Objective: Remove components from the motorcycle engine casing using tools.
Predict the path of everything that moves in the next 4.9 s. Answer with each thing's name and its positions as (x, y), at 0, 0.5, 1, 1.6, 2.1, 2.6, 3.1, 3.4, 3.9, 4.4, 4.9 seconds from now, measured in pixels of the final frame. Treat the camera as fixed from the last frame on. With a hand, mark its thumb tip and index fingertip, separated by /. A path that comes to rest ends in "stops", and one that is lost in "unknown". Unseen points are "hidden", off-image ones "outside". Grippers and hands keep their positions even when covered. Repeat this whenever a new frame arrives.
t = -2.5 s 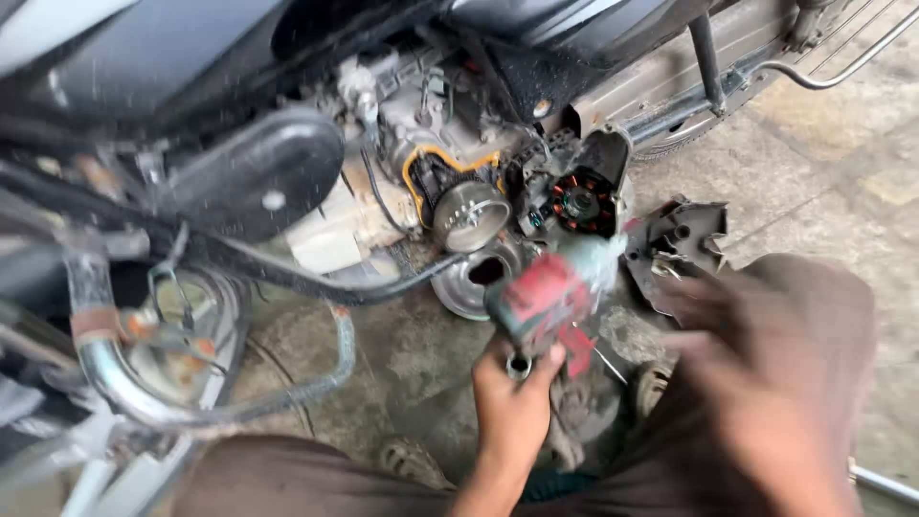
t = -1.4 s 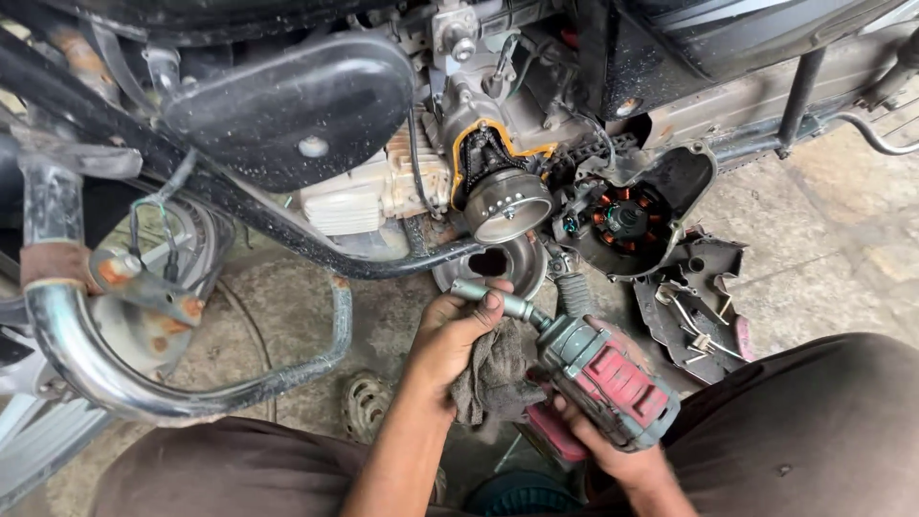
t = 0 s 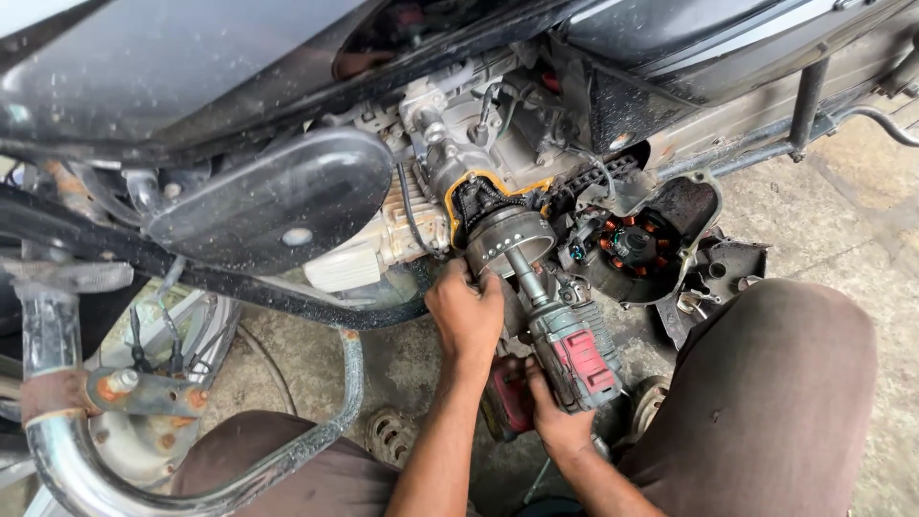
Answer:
red and grey cordless impact wrench: (572, 359) (567, 363) (569, 360) (571, 381) (544, 460) (516, 449) (491, 420) (496, 422) (485, 443) (489, 429) (490, 445)
dirty grey rag: (510, 309) (509, 311) (522, 334) (525, 342) (465, 478) hidden hidden hidden hidden hidden hidden
small metal flywheel nut: hidden hidden hidden hidden hidden (490, 299) hidden hidden hidden hidden (504, 333)
left hand: (489, 270)/(477, 273) (488, 271)/(482, 276) (511, 259)/(525, 255) (519, 260)/(527, 256) (459, 391)/(455, 366) (458, 407)/(447, 384) (485, 400)/(478, 377) (484, 382)/(476, 366) (467, 395)/(459, 387) (486, 426)/(478, 423) (491, 414)/(483, 411)
right hand: (531, 365)/(534, 356) (523, 367)/(524, 371) (527, 369)/(535, 353) (534, 389)/(563, 353) (497, 491)/(467, 423) (480, 468)/(470, 410) (517, 294)/(517, 290) (506, 298)/(513, 287) (493, 321)/(490, 311) (470, 357)/(473, 355) (469, 322)/(475, 311)

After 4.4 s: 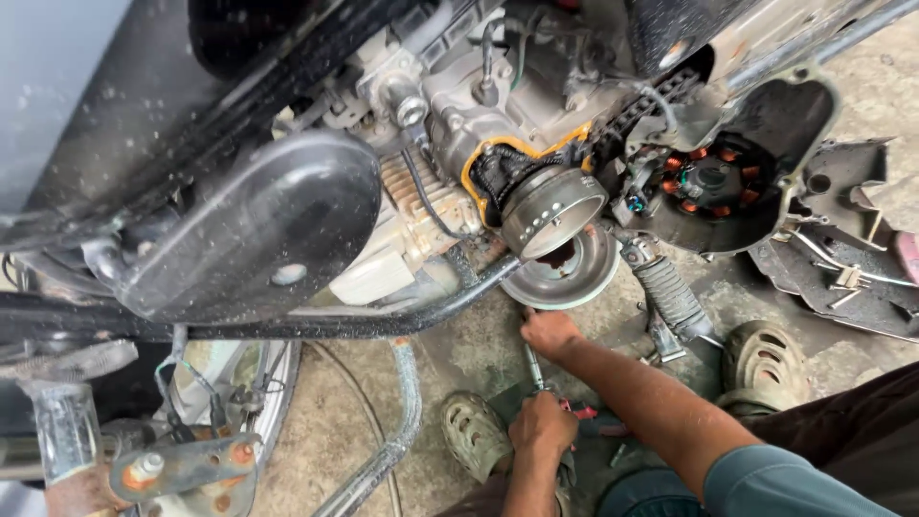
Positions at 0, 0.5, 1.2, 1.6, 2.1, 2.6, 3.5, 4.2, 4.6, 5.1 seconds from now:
red and grey cordless impact wrench: (569, 418) (580, 479) stops
small metal flywheel nut: hidden (570, 324) (557, 234) (560, 236) (558, 233) (557, 233) (555, 231) (530, 225) (548, 242) (547, 241)
left hand: (564, 412)/(555, 408) (568, 398)/(558, 395) (565, 395)/(550, 386) (562, 397)/(548, 387) (562, 397)/(547, 388) (564, 400)/(549, 391) (561, 402)/(548, 394) (536, 305)/(532, 286) (569, 280)/(531, 231) (563, 277)/(529, 232)
right hand: (535, 335)/(537, 333) (527, 316)/(532, 303) (539, 231)/(562, 223) (539, 232)/(565, 221) (541, 232)/(564, 218) (539, 232)/(566, 214) (535, 229)/(568, 213) (562, 236)/(574, 213) (566, 257)/(554, 222) (559, 261)/(551, 228)

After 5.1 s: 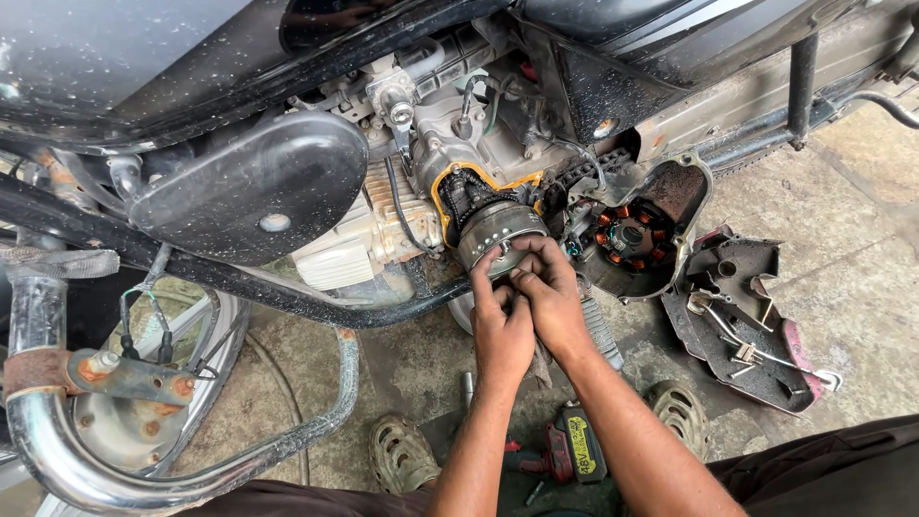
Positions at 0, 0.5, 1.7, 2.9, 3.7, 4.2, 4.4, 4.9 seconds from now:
T-handle flywheel puller: hidden hidden hidden hidden (591, 410) (506, 309) (515, 285) (515, 288)
small metal flywheel nut: (510, 256) (508, 258) (475, 257) (475, 257) (475, 257) (475, 257) hidden hidden
left hand: (519, 290)/(496, 249) (514, 289)/(495, 253) (486, 312)/(484, 291) (452, 368)/(453, 367) (574, 397)/(586, 406) (529, 319)/(531, 318) (534, 288)/(537, 283) (532, 286)/(536, 276)
right hand: (517, 276)/(514, 248) (510, 270)/(515, 253) (494, 267)/(498, 264) (584, 439)/(585, 427) (618, 432)/(603, 402) (488, 274)/(495, 279) (493, 248)/(509, 249) (493, 254)/(517, 253)

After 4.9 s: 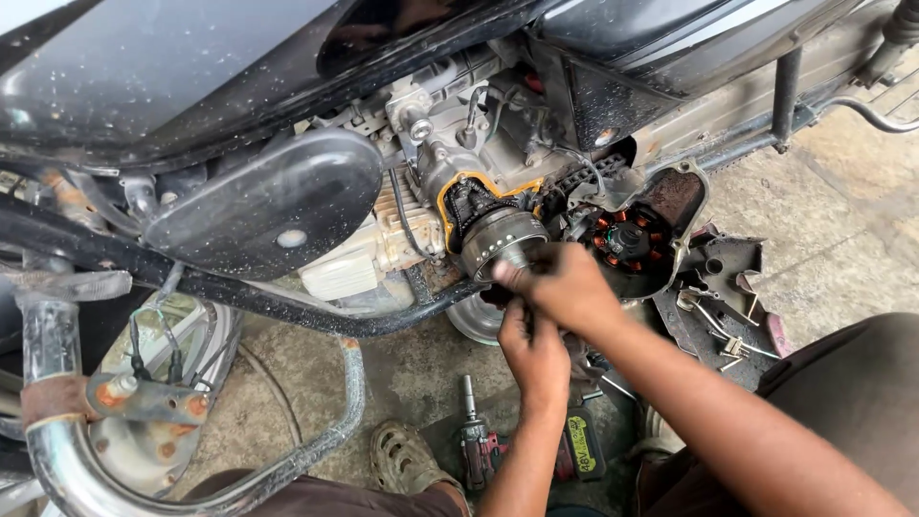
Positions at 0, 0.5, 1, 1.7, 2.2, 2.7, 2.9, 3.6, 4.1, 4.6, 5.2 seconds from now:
left hand: (543, 297)/(546, 286) (543, 300)/(548, 289) (545, 307)/(550, 295) (544, 306)/(544, 289) (548, 305)/(550, 293) (553, 306)/(552, 294) (544, 304)/(546, 295) (570, 311)/(569, 299) (563, 316)/(564, 306) (554, 324)/(558, 307) (536, 328)/(559, 320)
right hand: (505, 266)/(527, 264) (497, 283)/(523, 281) (497, 290)/(524, 288) (499, 271)/(506, 283) (499, 280)/(533, 277) (504, 284)/(529, 285) (495, 282)/(510, 289) (515, 264)/(525, 281) (507, 265)/(516, 274) (499, 266)/(521, 270) (505, 251)/(507, 270)

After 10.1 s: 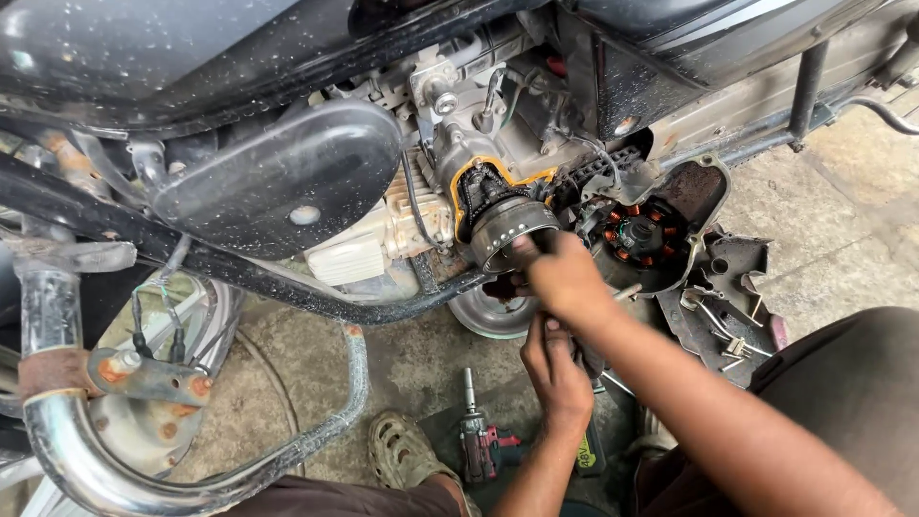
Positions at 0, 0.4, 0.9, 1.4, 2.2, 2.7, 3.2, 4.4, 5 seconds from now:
left hand: (552, 320)/(572, 316) (541, 319)/(554, 306) (560, 315)/(559, 327) (566, 312)/(554, 330) (550, 319)/(531, 338) (527, 337)/(510, 347) (545, 345)/(536, 327) (578, 320)/(565, 324) (540, 324)/(537, 336)
right hand: (521, 236)/(518, 257) (512, 235)/(503, 256) (605, 321)/(592, 295) (608, 316)/(596, 293) (559, 346)/(574, 281) (577, 306)/(624, 289) (601, 299)/(634, 264) (576, 345)/(593, 311) (594, 327)/(616, 297)

